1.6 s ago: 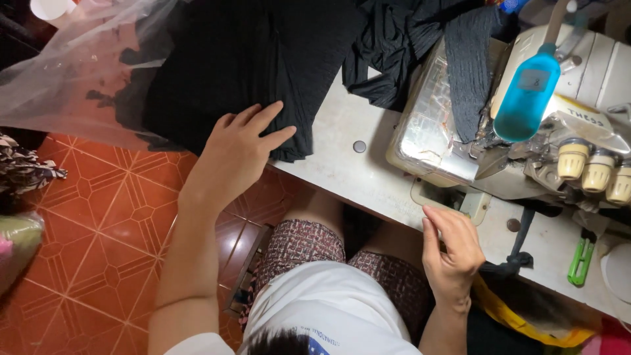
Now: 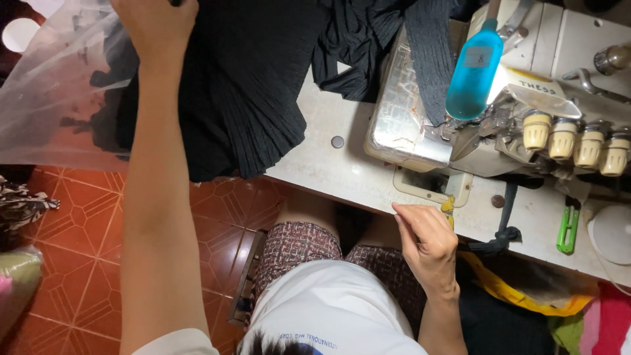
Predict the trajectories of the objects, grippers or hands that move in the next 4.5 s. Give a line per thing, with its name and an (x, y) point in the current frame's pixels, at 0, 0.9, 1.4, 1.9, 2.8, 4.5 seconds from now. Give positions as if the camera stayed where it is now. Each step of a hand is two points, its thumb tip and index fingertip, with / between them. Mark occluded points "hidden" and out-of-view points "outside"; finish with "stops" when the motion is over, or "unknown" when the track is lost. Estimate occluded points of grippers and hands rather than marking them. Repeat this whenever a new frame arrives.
black ribbed fabric strip: hidden (426, 176) (430, 174) (424, 181) (429, 148) (436, 55)
right hand: (396, 214)/(393, 207) (399, 207)/(398, 194) (409, 208)/(412, 189) (403, 220)/(419, 200) (419, 188)/(431, 168) (401, 206)/(401, 192)

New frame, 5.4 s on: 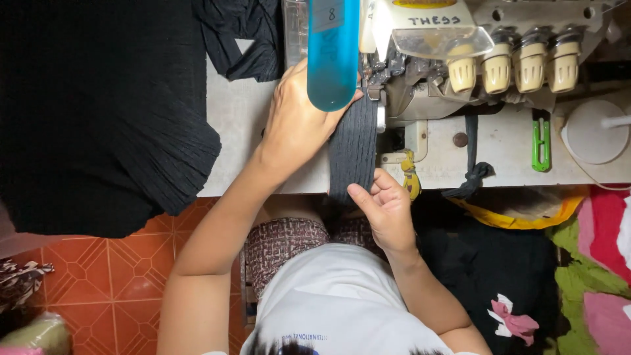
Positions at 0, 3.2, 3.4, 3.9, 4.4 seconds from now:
black ribbed fabric strip: (353, 156) (362, 6) (362, 6) hidden hidden
black ribbed fabric strip: hidden hidden (331, 168) (348, 160) (351, 155)
right hand: (351, 188)/(351, 169) (338, 195)/(349, 157) (333, 222)/(340, 162) (347, 195)/(345, 173) (353, 195)/(367, 162)

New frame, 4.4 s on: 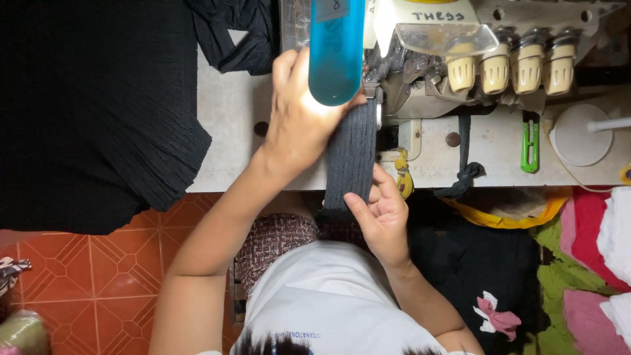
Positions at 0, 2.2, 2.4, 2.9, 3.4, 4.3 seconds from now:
black ribbed fabric strip: (350, 158) outside outside outside hidden hidden
black ribbed fabric strip: hidden hidden outside (328, 218) (360, 173) (360, 160)
left hand: (367, 94)/(347, 74) (50, 23)/(40, 19) (35, 16)/(14, 15) (357, 176)/(356, 160) (361, 109)/(358, 100) (361, 143)/(360, 111)
right hand: (349, 196)/(363, 163) (337, 165)/(332, 146) (340, 171)/(334, 156) (338, 202)/(338, 168) (350, 176)/(350, 159) (352, 185)/(355, 162)

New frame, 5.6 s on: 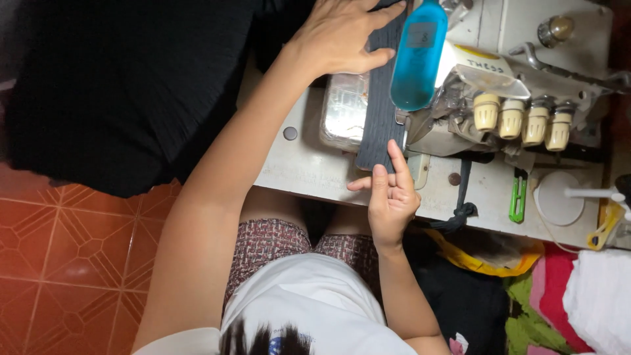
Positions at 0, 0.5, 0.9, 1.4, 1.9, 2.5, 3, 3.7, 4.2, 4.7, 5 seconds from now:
black ribbed fabric strip: (381, 104) (380, 60) (377, 25) (377, 25) hidden hidden hidden hidden hidden hidden hidden
black ribbed fabric strip: hidden hidden hidden outside (381, 173) (377, 171) (374, 173) (383, 130) (382, 86) (381, 35) (381, 35)
black ribbed fabric strip: hidden hidden hidden hidden (275, 140) (275, 140) (275, 140) (275, 140) (275, 140) (292, 151) (361, 176)
left hand: (391, 52)/(401, 2) outside unknown
right hand: (378, 168)/(393, 142) (380, 155)/(397, 128) (361, 173)/(363, 153) (362, 180)/(366, 161) (369, 194)/(365, 181) (372, 201)/(390, 171) (367, 209)/(388, 184) (380, 176)/(395, 152) (381, 154)/(394, 127) (353, 181)/(349, 167) (359, 204)/(356, 160)

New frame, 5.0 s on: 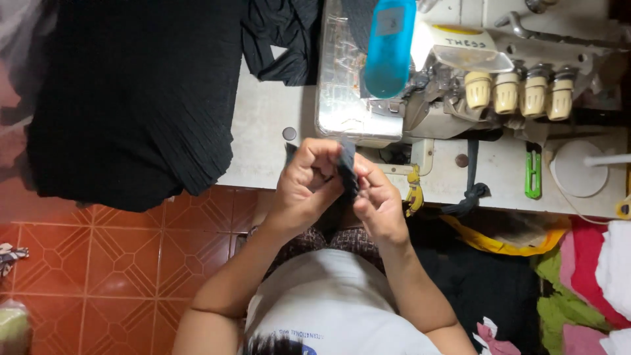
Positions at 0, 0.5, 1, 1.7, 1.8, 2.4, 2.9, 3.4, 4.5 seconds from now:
black ribbed fabric strip: (347, 172) (375, 165) (376, 159) (378, 161) (379, 162) (379, 165) (374, 162) (377, 155) (371, 153)
left hand: (351, 181)/(347, 150) (378, 152)/(389, 124) (365, 150)/(377, 134) (355, 146)/(378, 128) (361, 146)/(387, 129) (360, 163)/(379, 134) (344, 165)/(377, 136) (351, 149)/(377, 124) (387, 107)/(370, 51)
right hand: (354, 198)/(349, 155) (371, 176)/(373, 172) (360, 184)/(382, 172) (348, 188)/(357, 190) (351, 186)/(357, 182) (369, 168)/(362, 151) (365, 179)/(372, 163) (369, 176)/(413, 139) (366, 196)/(375, 173)

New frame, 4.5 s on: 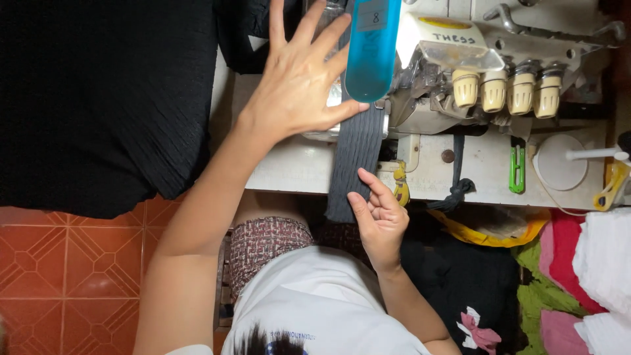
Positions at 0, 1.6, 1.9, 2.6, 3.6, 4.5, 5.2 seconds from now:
black ribbed fabric strip: (357, 153) (352, 3) (352, 3) hidden hidden hidden hidden
black ribbed fabric strip: hidden (50, 17) (139, 58) (369, 163) (366, 164) (360, 119) (349, 40)
left hand: (373, 103)/(354, 43) (80, 11)/(74, 3) unknown
right hand: (352, 195)/(362, 171) (347, 173)/(341, 152) (358, 179)/(352, 160) (352, 182)/(348, 172) (355, 195)/(382, 162) (359, 172)/(373, 143) (354, 143)/(371, 105)

